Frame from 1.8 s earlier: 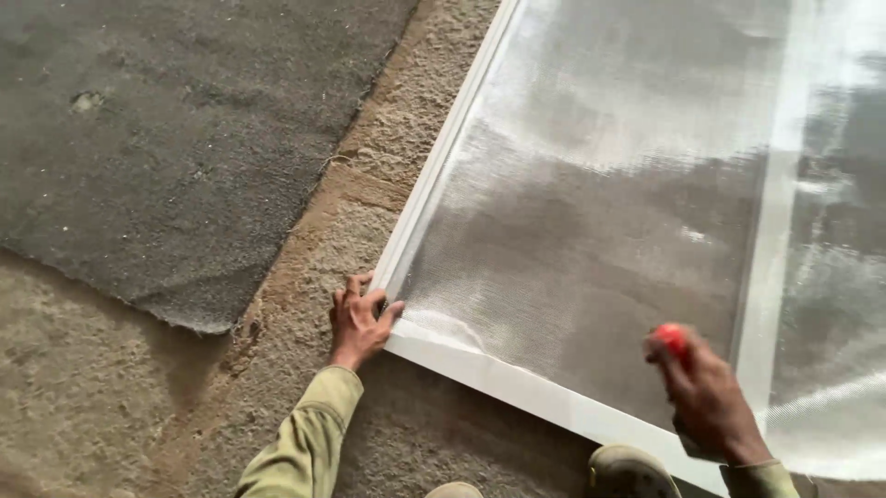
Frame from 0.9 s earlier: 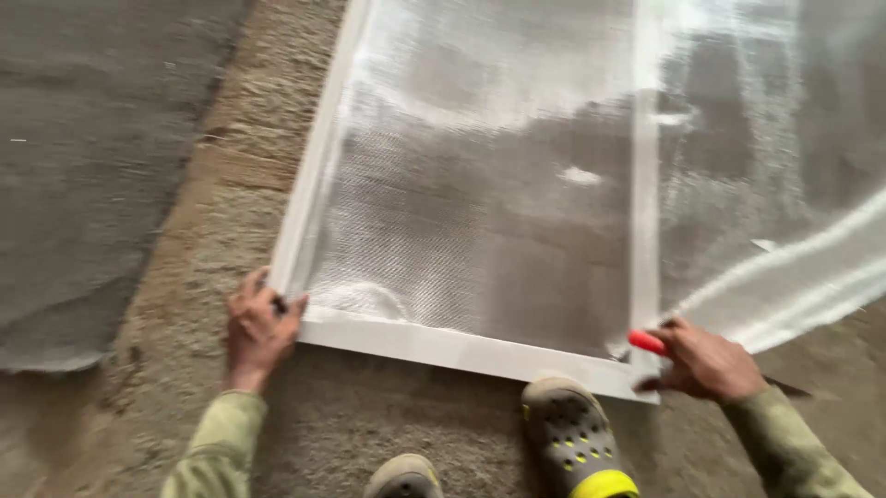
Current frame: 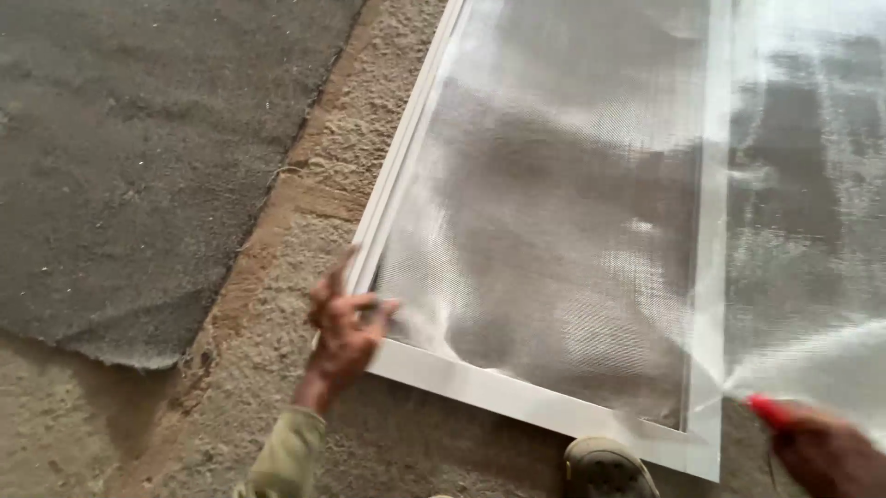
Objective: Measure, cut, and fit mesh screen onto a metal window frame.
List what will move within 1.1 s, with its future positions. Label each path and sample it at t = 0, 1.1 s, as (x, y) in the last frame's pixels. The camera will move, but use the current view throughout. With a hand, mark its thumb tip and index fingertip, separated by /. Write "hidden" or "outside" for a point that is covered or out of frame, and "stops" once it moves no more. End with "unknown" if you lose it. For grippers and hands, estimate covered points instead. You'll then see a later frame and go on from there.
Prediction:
red utility knife: (770, 411) (745, 451)
left hand: (389, 311)/(368, 296) (418, 299)/(392, 261)
right hand: (774, 440)/(768, 436) (709, 423)/(731, 401)

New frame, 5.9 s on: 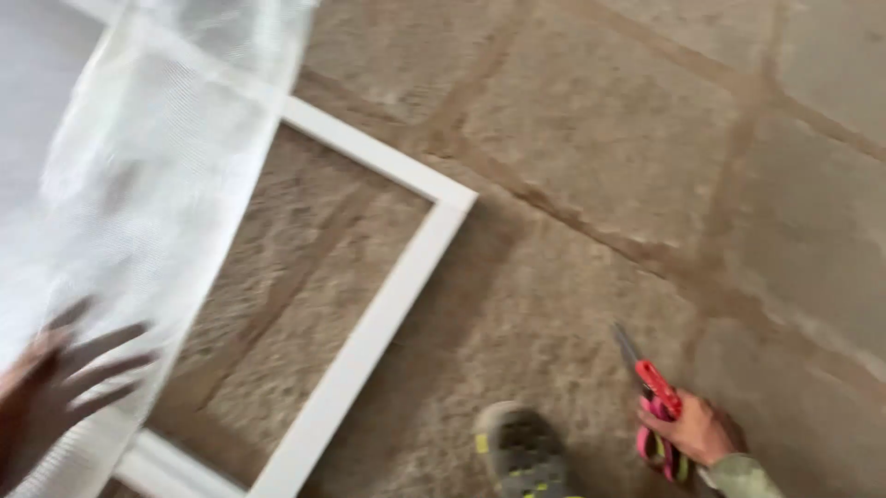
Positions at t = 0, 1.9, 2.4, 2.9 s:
white metal window frame: (263, 249) (263, 249) (263, 249) (248, 45)
roll of mesh screen: (125, 208) hidden (45, 115) (27, 95)
red utility knife: (658, 387) hidden hidden (435, 140)
pink-handled scissors: (653, 422) hidden hidden (416, 148)

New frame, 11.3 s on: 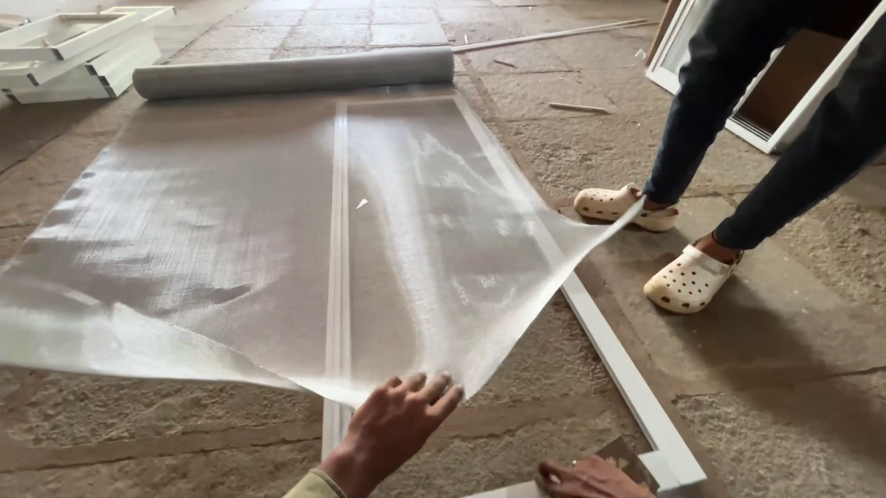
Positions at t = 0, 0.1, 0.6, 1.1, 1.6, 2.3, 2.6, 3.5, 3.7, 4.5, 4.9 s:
white metal window frame: (443, 263) (449, 257) (446, 246) (486, 240) stops
roll of mesh screen: (305, 235) (311, 235) (320, 253) (337, 248) (354, 247) (370, 269) (360, 271) (350, 261) (370, 258) (353, 295) (314, 331)
red utility knife: hidden (550, 493) (519, 488) (573, 340) (615, 316) (672, 434) (688, 414) (685, 425) (690, 428) (709, 435) (721, 440)
pink-handled scissors: hidden hidden hidden (544, 313) (587, 295) (652, 409) (673, 391) (671, 398) (707, 461) hidden hidden
flat metal scraper plate: (620, 459) (620, 447) (600, 453) (660, 372) (700, 331) (771, 477) hidden hidden hidden hidden hidden
left hand: (432, 409)/(457, 389) (439, 429)/(459, 407) (425, 474)/(435, 459) (422, 474)/(431, 456) (406, 466)/(408, 453) (375, 492)/(367, 472) (379, 489)/(329, 484) outside (367, 492)/(352, 475) outside/(365, 475) outside
right hand: (557, 485)/(543, 474) (554, 476)/(543, 462) (538, 485)/(523, 446) (592, 352)/(580, 318) (629, 319)/(632, 323) (683, 447)/(677, 433) (675, 428)/(687, 404) (663, 436)/(691, 417) (673, 438)/(691, 424) (638, 419)/(661, 353) (638, 388)/(633, 374)

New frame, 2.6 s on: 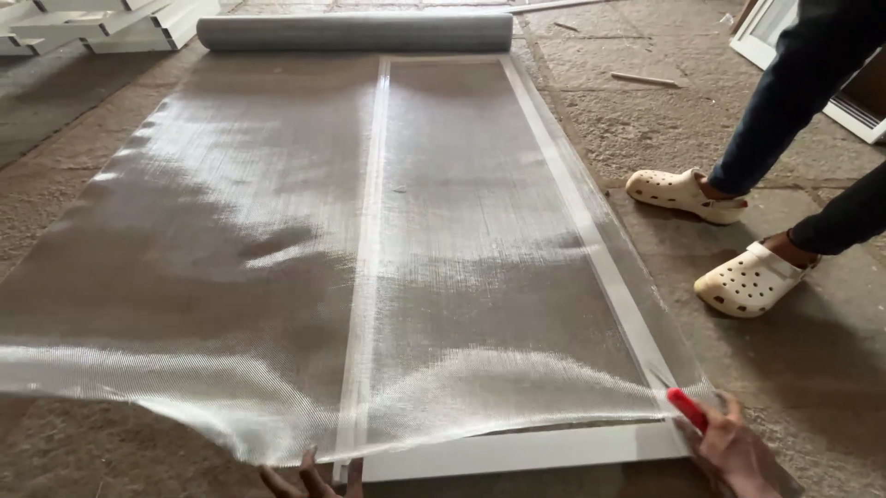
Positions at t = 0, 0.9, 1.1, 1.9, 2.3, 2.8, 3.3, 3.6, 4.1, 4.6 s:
roll of mesh screen: (346, 242) (339, 232) (354, 229) (335, 267) (298, 301) (346, 256) (347, 276) (352, 285) (351, 292) (339, 291)
red utility knife: (688, 408) (683, 420) (685, 424) (709, 439) (725, 450) stops
pink-handled scissors: (664, 383) (658, 391) (686, 463) hidden hidden hidden (644, 387) stops
left hand: (356, 459)/(304, 451) (343, 468)/(321, 467) (343, 461)/(328, 444) (335, 481)/(338, 446) (342, 481)/(310, 468) outside/(328, 480) (288, 490)/(243, 473) (287, 466)/(225, 454) (330, 463)/(326, 493) (337, 471)/(332, 475)
right hand: (675, 422)/(691, 396) (659, 429)/(694, 411) (667, 432)/(692, 419) (622, 410)/(653, 342) (636, 377)/(633, 362) (703, 430)/(700, 410) (679, 451)/(672, 417) (679, 459)/(674, 435) (663, 440)/(670, 431) (681, 464)/(680, 446)

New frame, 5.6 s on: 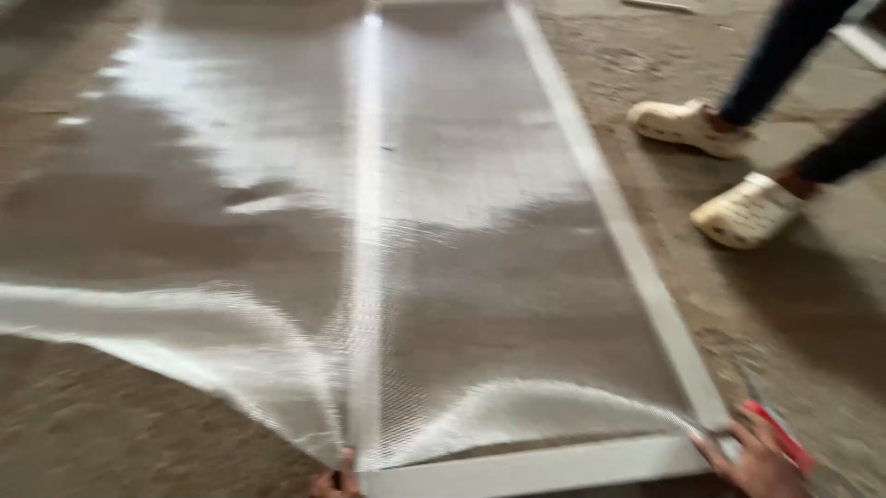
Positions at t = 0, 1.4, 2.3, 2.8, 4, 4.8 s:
white metal window frame: (491, 221) (535, 256) (525, 311) (526, 309) (620, 352) (620, 352)
roll of mesh screen: (353, 214) (383, 252) (393, 278) (400, 276) (411, 248) (483, 281)
right hand: (709, 440)/(704, 425) (719, 430)/(731, 427) (722, 453)/(742, 462) (721, 462)/(739, 469) (731, 490)/(748, 492) outside

